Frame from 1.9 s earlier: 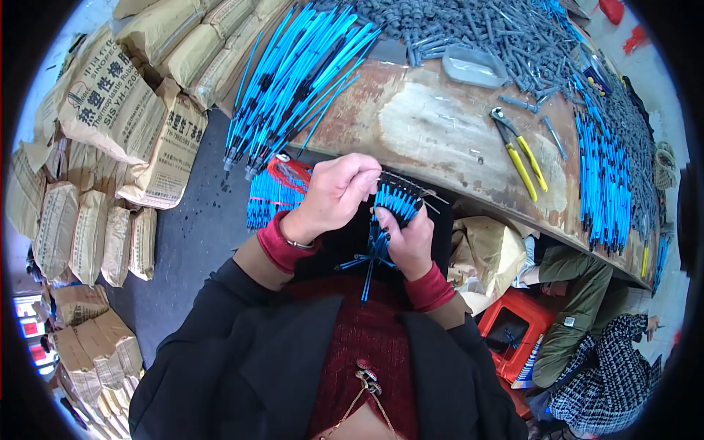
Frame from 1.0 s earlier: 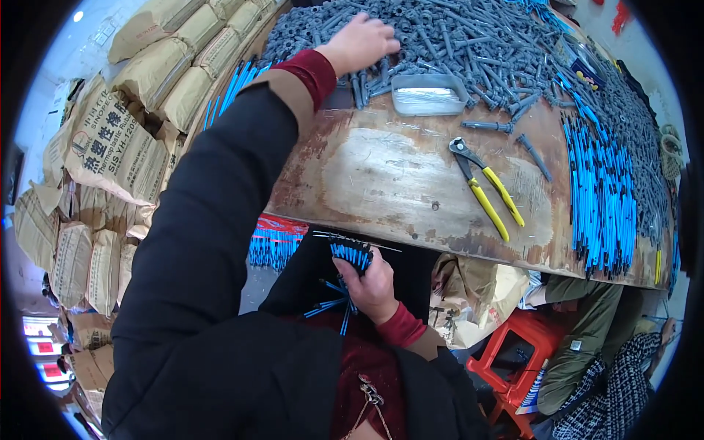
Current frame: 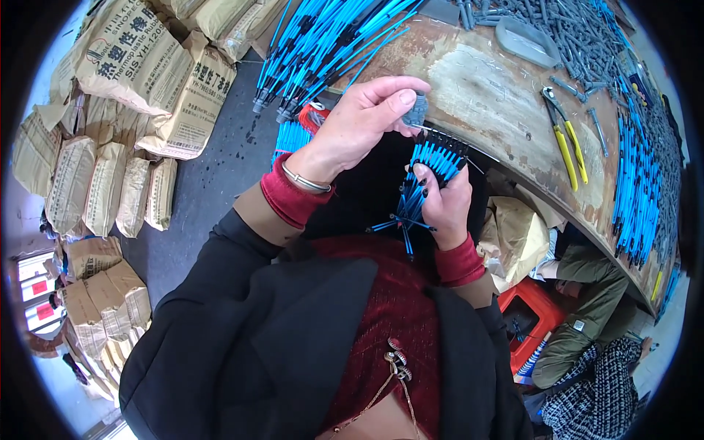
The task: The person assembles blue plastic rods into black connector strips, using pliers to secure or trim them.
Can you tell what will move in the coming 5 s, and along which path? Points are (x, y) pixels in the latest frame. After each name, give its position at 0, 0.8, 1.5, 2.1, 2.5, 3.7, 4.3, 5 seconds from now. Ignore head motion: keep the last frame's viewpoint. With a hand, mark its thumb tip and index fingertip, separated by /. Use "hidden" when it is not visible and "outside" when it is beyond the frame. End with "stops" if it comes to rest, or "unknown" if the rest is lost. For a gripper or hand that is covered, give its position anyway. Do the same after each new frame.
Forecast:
bundle of blue ribs with black ends: (427, 176) (429, 172) (430, 169) (432, 169) (435, 169) (430, 169) (412, 172) (411, 170)
left hand: (410, 94)/(428, 89) (418, 92)/(431, 92) (421, 95)/(433, 97) (421, 94)/(433, 94) (423, 96)/(433, 95) (424, 139)/(427, 100) (407, 142)/(417, 103) (408, 138)/(408, 103)

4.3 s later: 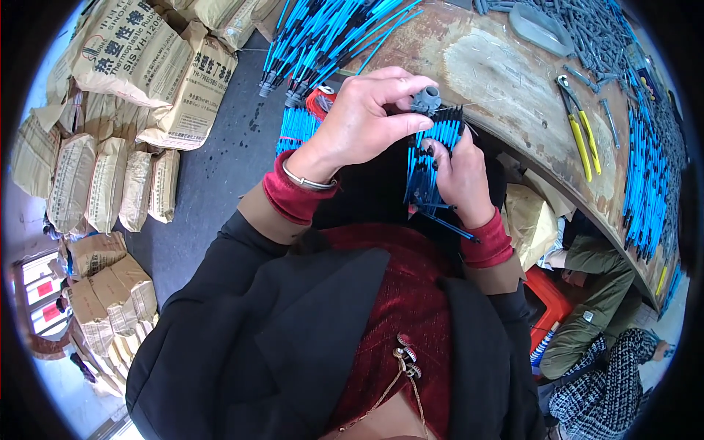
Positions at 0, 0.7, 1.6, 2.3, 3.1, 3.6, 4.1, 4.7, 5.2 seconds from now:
bundle of blue ribs with black ends: (429, 157) (429, 156) (431, 181) (439, 182) (445, 172) (432, 175) (416, 165) (417, 158) (418, 169)
gray notched plastic hub: (426, 101) (426, 100) (431, 137) (450, 137) (461, 104) (435, 114) (413, 102) (415, 83) (415, 120)
left hand: (426, 126)/(437, 85) (427, 122)/(427, 86) (415, 154)/(445, 125) (434, 154)/(460, 126) (465, 122)/(457, 92) (434, 135)/(436, 97) (428, 123)/(428, 102) (422, 96)/(430, 73) (436, 147)/(441, 119)
right hand: (428, 140)/(444, 128) (432, 138)/(440, 127) (432, 163)/(427, 152) (445, 160)/(421, 151) (460, 142)/(461, 131) (439, 148)/(445, 147) (421, 139)/(432, 143) (419, 123)/(421, 130) (427, 154)/(434, 148)

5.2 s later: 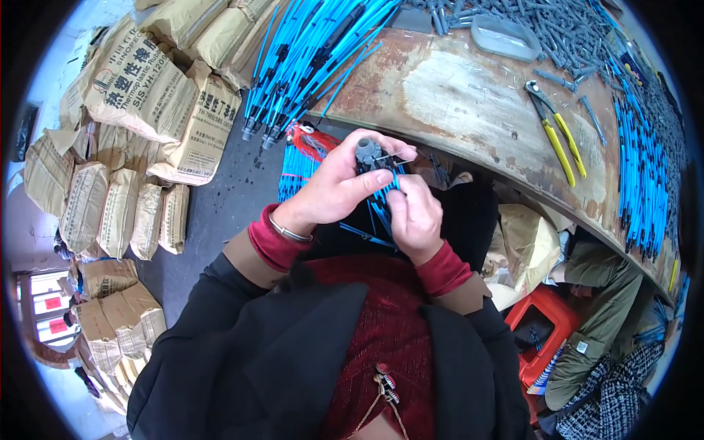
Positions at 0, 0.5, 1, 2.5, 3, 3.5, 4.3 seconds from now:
bundle of blue ribs with black ends: (380, 198) (372, 208) (381, 204) (410, 208) (412, 213) (396, 225) (404, 239)
gray notched plastic hub: (368, 153) (360, 153) (368, 146) (407, 149) (408, 154) (423, 167) (403, 174)
yellow-handled pliers: (553, 126) (553, 126) (553, 126) (554, 127) (579, 172) (488, 186) (460, 247)
left hand: (390, 176)/(396, 148) (385, 172)/(390, 151) (405, 158)/(407, 160) (432, 169)/(447, 140) (436, 173)/(435, 163) (446, 219)/(444, 176) (421, 223)/(435, 187)
right hand: (391, 183)/(397, 177) (380, 184)/(385, 176) (406, 198)/(413, 186) (538, 150)/(559, 133) (544, 179)/(549, 141) (512, 205)/(497, 178) (462, 297)/(440, 263)

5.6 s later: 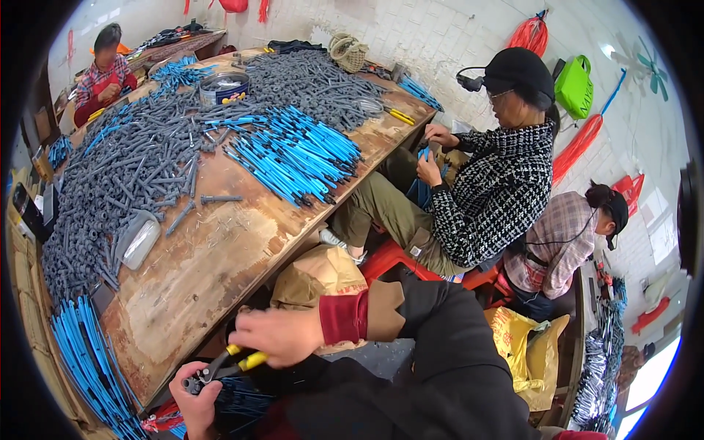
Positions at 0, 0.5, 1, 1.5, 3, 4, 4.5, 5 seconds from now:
bundle of blue ribs with black ends: (236, 398) (236, 399) (231, 418) (234, 416) (230, 410) (229, 410) (239, 421) (239, 421)
gray notched plastic hub: (194, 385) (209, 376) (211, 383) (211, 379) (199, 375) (196, 374) (229, 389) (227, 392)
yellow-handled pliers: (233, 361) (252, 368) (243, 374) (244, 372) (229, 376) (222, 371) (278, 392) (279, 395)
left hand: (217, 382)/(202, 369) (241, 381)/(223, 364) (241, 390)/(223, 377) (241, 386)/(225, 377) (236, 388)/(214, 369) (229, 383)/(211, 367) (253, 404)/(234, 375) (255, 411)/(241, 387)
right hand: (286, 386)/(261, 378) (305, 375)/(252, 351) (286, 357)/(250, 351) (283, 366)/(285, 363) (279, 351)/(227, 349) (259, 339)/(228, 348) (309, 375)/(267, 369) (321, 400)/(289, 399)

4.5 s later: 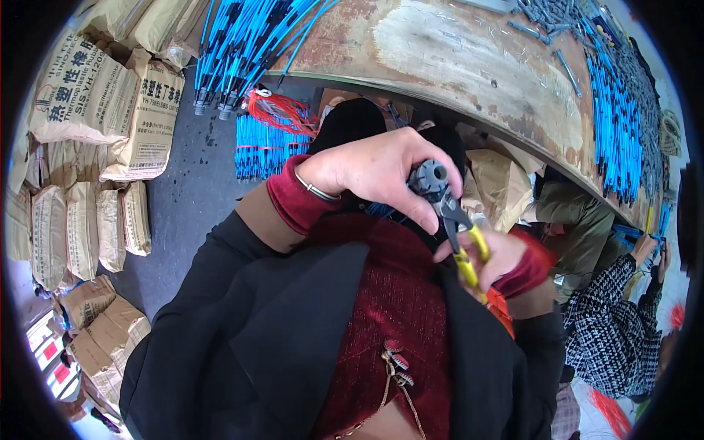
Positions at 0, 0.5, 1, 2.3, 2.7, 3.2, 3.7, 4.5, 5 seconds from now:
bundle of blue ribs with black ends: (385, 209) (383, 208) (392, 199) (407, 178) (403, 180) (361, 157) (320, 189) (266, 184) (514, 170)
gray notched plastic hub: (431, 178) (421, 175) (428, 160) (419, 119) (385, 114) (291, 65) (210, 114) (101, 134) (336, 39)
yellow-handled pliers: (462, 242) (455, 243) (458, 234) (473, 176) (520, 96) (531, 103) stops
left hand: (434, 221)/(456, 177) (419, 225)/(441, 192) (431, 215)/(447, 184) (434, 170)/(458, 124) (405, 163)/(414, 121) (336, 101)/(337, 76) (264, 129)/(265, 95) (139, 117)/(158, 98) (384, 37)/(428, 44)
right hand: (478, 258)/(464, 207) (466, 291)/(432, 247) (481, 290)/(438, 246) (487, 203)/(494, 174) (536, 112)/(559, 109) unknown

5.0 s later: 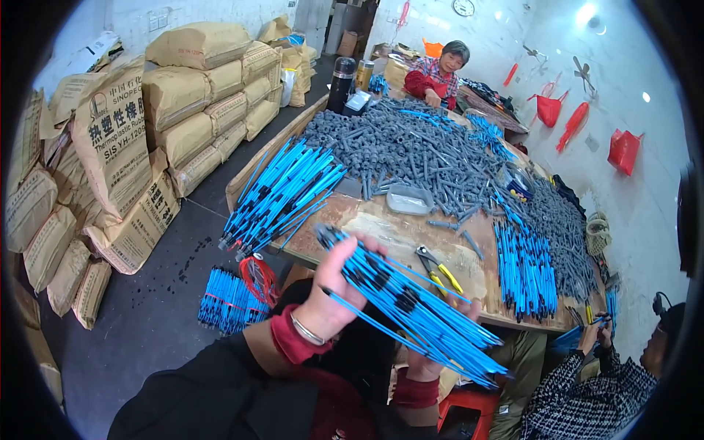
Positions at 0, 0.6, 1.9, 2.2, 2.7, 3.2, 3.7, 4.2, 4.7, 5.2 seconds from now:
bundle of blue ribs with black ends: (409, 302) (403, 352) (354, 329) (362, 328) (351, 350) (346, 339) (349, 334) (356, 335) (350, 335) (349, 335)
left hand: (346, 238)/(363, 242) (328, 342)/(327, 354) (342, 334)/(344, 317) (334, 330)/(341, 313) (343, 340)/(346, 344) (330, 324)/(322, 329) (337, 315)/(332, 326) (336, 314)/(328, 322) (344, 322)/(336, 328) (342, 323)/(336, 328)
right hand: (458, 329)/(469, 300) (420, 358)/(437, 336) (346, 333)/(358, 304) (352, 329)/(366, 304) (350, 346)/(352, 333) (354, 333)/(366, 308) (356, 325)/(367, 300) (376, 338)/(381, 316) (355, 328)/(364, 308) (353, 327)/(360, 309)

